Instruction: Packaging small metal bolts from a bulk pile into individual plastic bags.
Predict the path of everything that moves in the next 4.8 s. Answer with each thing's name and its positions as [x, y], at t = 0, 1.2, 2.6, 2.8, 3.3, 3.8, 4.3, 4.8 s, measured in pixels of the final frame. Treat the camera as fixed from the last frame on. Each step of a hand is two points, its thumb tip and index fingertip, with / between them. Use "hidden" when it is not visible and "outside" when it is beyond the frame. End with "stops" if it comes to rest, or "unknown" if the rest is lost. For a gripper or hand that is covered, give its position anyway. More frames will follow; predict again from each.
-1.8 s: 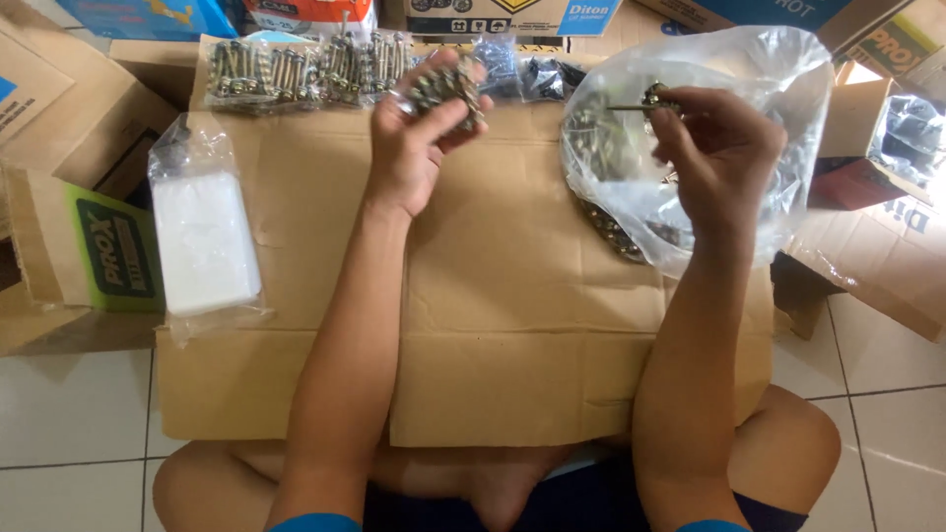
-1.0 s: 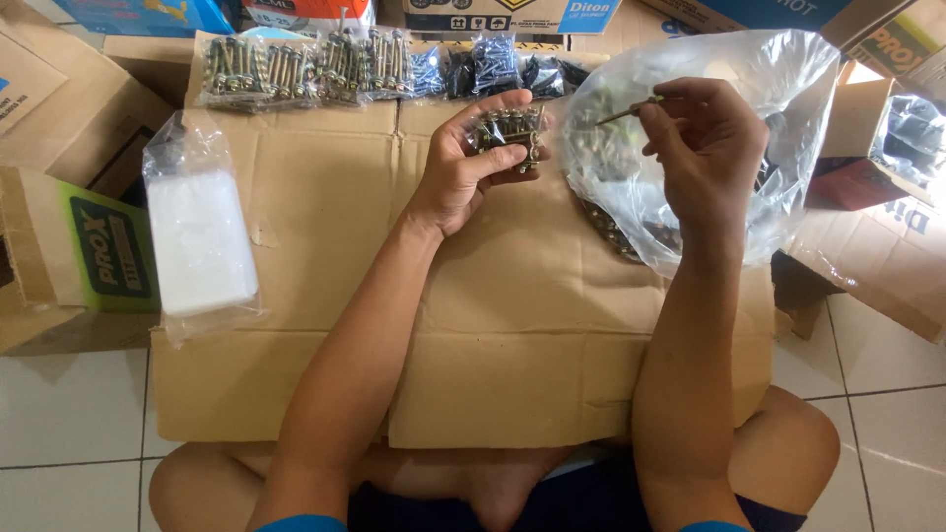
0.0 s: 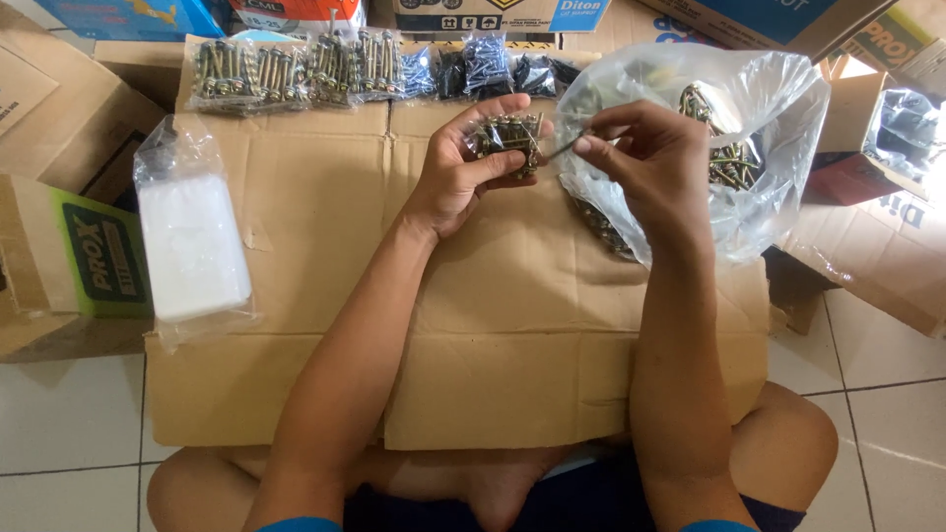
brass-coloured bolt: [566, 146] [538, 132] [532, 132] [530, 133] [527, 137] [526, 136] [520, 139] [523, 149]
left hand: [523, 159]/[524, 101] [529, 153]/[526, 101] [510, 166]/[525, 99] [515, 164]/[522, 99] [509, 155]/[519, 95] [507, 144]/[518, 90] [514, 149]/[521, 102] [537, 168]/[535, 119]
right hand: [570, 146]/[583, 129] [556, 131]/[557, 123] [559, 138]/[555, 130] [557, 141]/[551, 130] [556, 143]/[552, 133] [554, 144]/[550, 133] [543, 148]/[549, 128] [542, 147]/[554, 140]

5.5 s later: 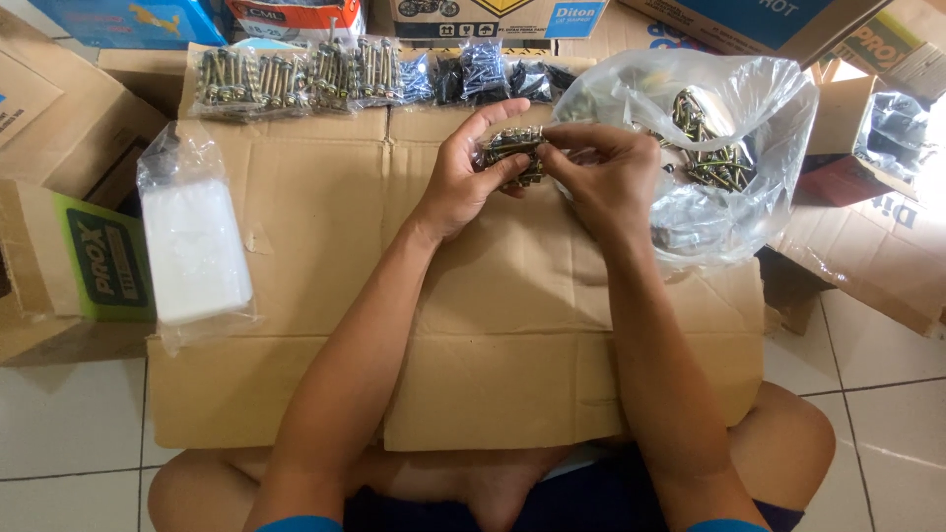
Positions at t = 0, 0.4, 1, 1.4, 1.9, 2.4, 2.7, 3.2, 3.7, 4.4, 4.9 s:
small clear bag filled with bolts: [510, 154] [506, 149] [506, 149] [513, 159] [508, 154] [505, 154] [505, 162] [506, 164] [518, 148] [370, 80] [259, 68]
left hand: [530, 156]/[524, 95] [523, 149]/[520, 99] [524, 149]/[520, 100] [535, 178]/[534, 138] [523, 157]/[518, 140] [518, 153]/[504, 145] [511, 148]/[492, 118] [504, 142]/[497, 137] [528, 177]/[514, 132] [378, 83]/[373, 87] [264, 41]/[250, 57]
right hand: [536, 143]/[547, 128] [535, 139]/[542, 125] [541, 134]/[540, 126] [526, 143]/[538, 136] [505, 159]/[529, 131] [525, 143]/[528, 140] [531, 140]/[549, 102] [525, 181]/[511, 157] [538, 157]/[539, 141] [482, 163]/[493, 133] [470, 173]/[483, 148]

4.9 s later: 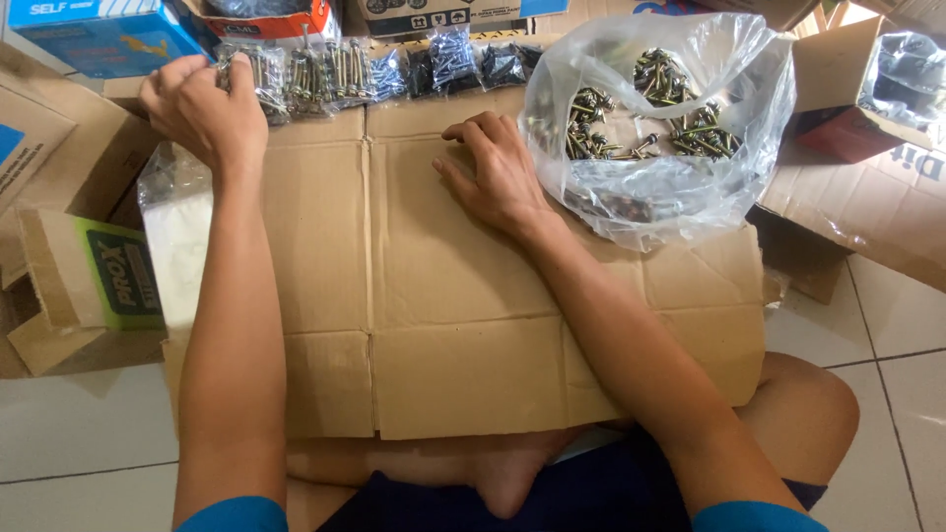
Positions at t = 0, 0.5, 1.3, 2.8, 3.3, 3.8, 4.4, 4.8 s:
small clear bag filled with bolts: [236, 81] [220, 92] stops
small clear plastic bag: hidden hidden hidden [5, 428] [410, 231] [467, 236] [475, 245] [456, 256]
left hand: [235, 55]/[226, 72] [224, 37]/[150, 31] [125, 397]/[94, 416] [51, 445]/[6, 455] [363, 256]/[335, 195] [420, 234]/[409, 196] [427, 251]/[420, 225] [423, 240]/[419, 238]
right hand: [438, 164]/[449, 137] [439, 165]/[449, 138] [441, 163]/[451, 138] [487, 287]/[492, 255] [482, 272]/[488, 229] [509, 230]/[524, 229] [529, 226]/[528, 208] [485, 246]/[495, 222]

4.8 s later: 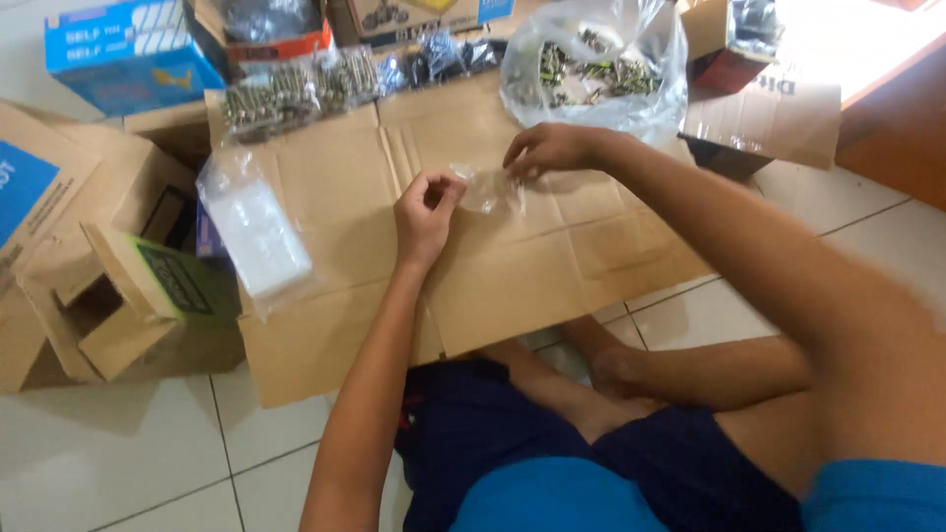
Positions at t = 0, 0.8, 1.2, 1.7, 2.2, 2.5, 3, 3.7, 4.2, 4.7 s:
small clear plastic bag: [488, 191] [481, 222] [494, 218] [493, 226] [502, 213] [501, 180] [469, 192] [452, 142] [441, 129] [453, 126]
brass-coloured bolt: hidden hidden hidden hidden hidden hidden hidden hidden [587, 99] [621, 74]
left hand: [464, 178]/[458, 181] [447, 192]/[423, 162] [377, 430]/[332, 440] [376, 450]/[353, 436] [348, 405]/[329, 403] [470, 203]/[465, 205] [467, 213]/[388, 199] [466, 147]/[439, 115] [467, 143]/[433, 112] [475, 147]/[443, 107]
right hand: [511, 176]/[510, 164] [457, 214]/[452, 193] [467, 184]/[479, 179] [465, 194]/[490, 191] [476, 178]/[491, 184] [479, 146]/[489, 153] [477, 157]/[476, 155] [604, 96]/[601, 89] [584, 110]/[596, 110] [613, 54]/[622, 59]

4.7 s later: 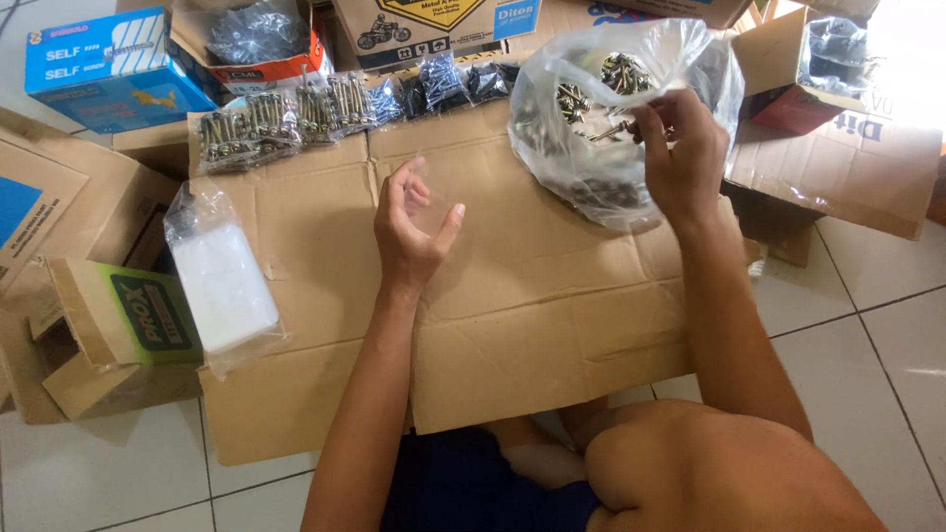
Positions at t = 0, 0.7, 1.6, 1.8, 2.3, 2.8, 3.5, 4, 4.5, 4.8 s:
small clear plastic bag: [432, 185] [537, 244] [523, 257] [510, 230] [516, 244] [523, 244] [529, 244] [539, 258] [443, 153] [450, 155]
brass-coloured bolt: [645, 130] [561, 238] [525, 265] [544, 228] [540, 236] [505, 239] [502, 239] [509, 249] [441, 201] [444, 202]
left hand: [458, 209]/[420, 163] [552, 262]/[543, 210] [552, 264]/[534, 205] [508, 233]/[475, 172] [521, 253]/[509, 197] [509, 235]/[501, 200] [504, 238]/[509, 223] [513, 255]/[515, 240] [440, 202]/[432, 177] [441, 201]/[432, 175]
right hand: [636, 106]/[647, 113] [573, 234]/[573, 224] [540, 252]/[530, 252] [569, 227]/[560, 225] [562, 237]/[554, 234] [542, 250]/[522, 250] [557, 249]/[557, 250] [568, 262]/[572, 267] [664, 114]/[674, 130] [664, 96]/[660, 103]

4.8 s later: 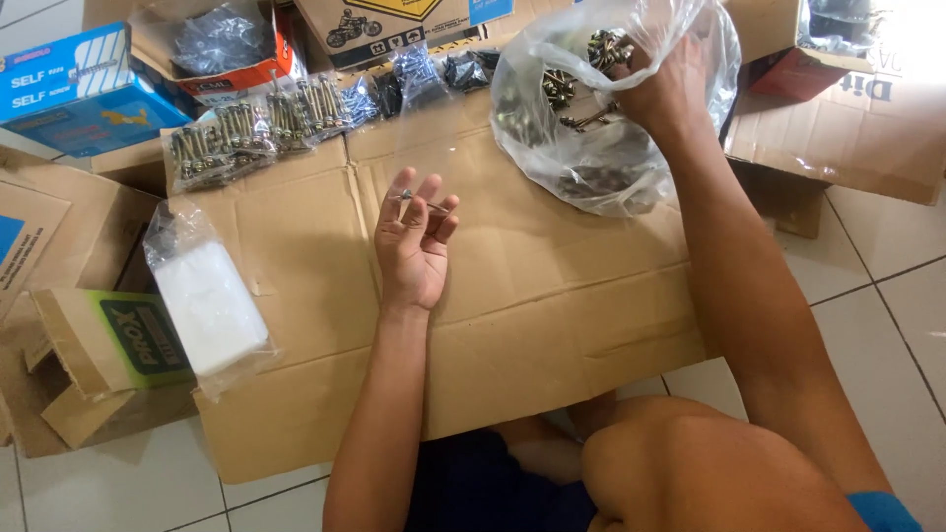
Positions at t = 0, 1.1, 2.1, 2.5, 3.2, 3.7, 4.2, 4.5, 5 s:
small clear plastic bag: [426, 152] [502, 217] [546, 219] [601, 262] [598, 256] [591, 265] [592, 258] [596, 262] [596, 269]
brass-coloured bolt: [424, 202] [473, 229] [496, 227] [547, 272] [541, 267] [540, 271] [535, 265] [533, 259] [535, 253]
brass-coloured bolt: hidden [641, 186] [592, 218] [621, 252] [615, 268] [567, 255] [565, 257] [556, 271] [556, 265]
left hand: [419, 202]/[410, 175] [478, 228]/[475, 193] [501, 229]/[509, 208] [553, 271]/[557, 244] [551, 272]/[552, 245] [550, 273]/[548, 243] [545, 266]/[543, 252] [549, 269]/[548, 237] [540, 265]/[539, 248]
right hand: [653, 69]/[648, 77] [645, 155]/[636, 143] [606, 211]/[597, 196] [638, 258]/[632, 241] [634, 276]/[631, 253] [624, 313]/[599, 279] [611, 294]/[592, 264] [602, 299]/[578, 279] [606, 299]/[573, 280]

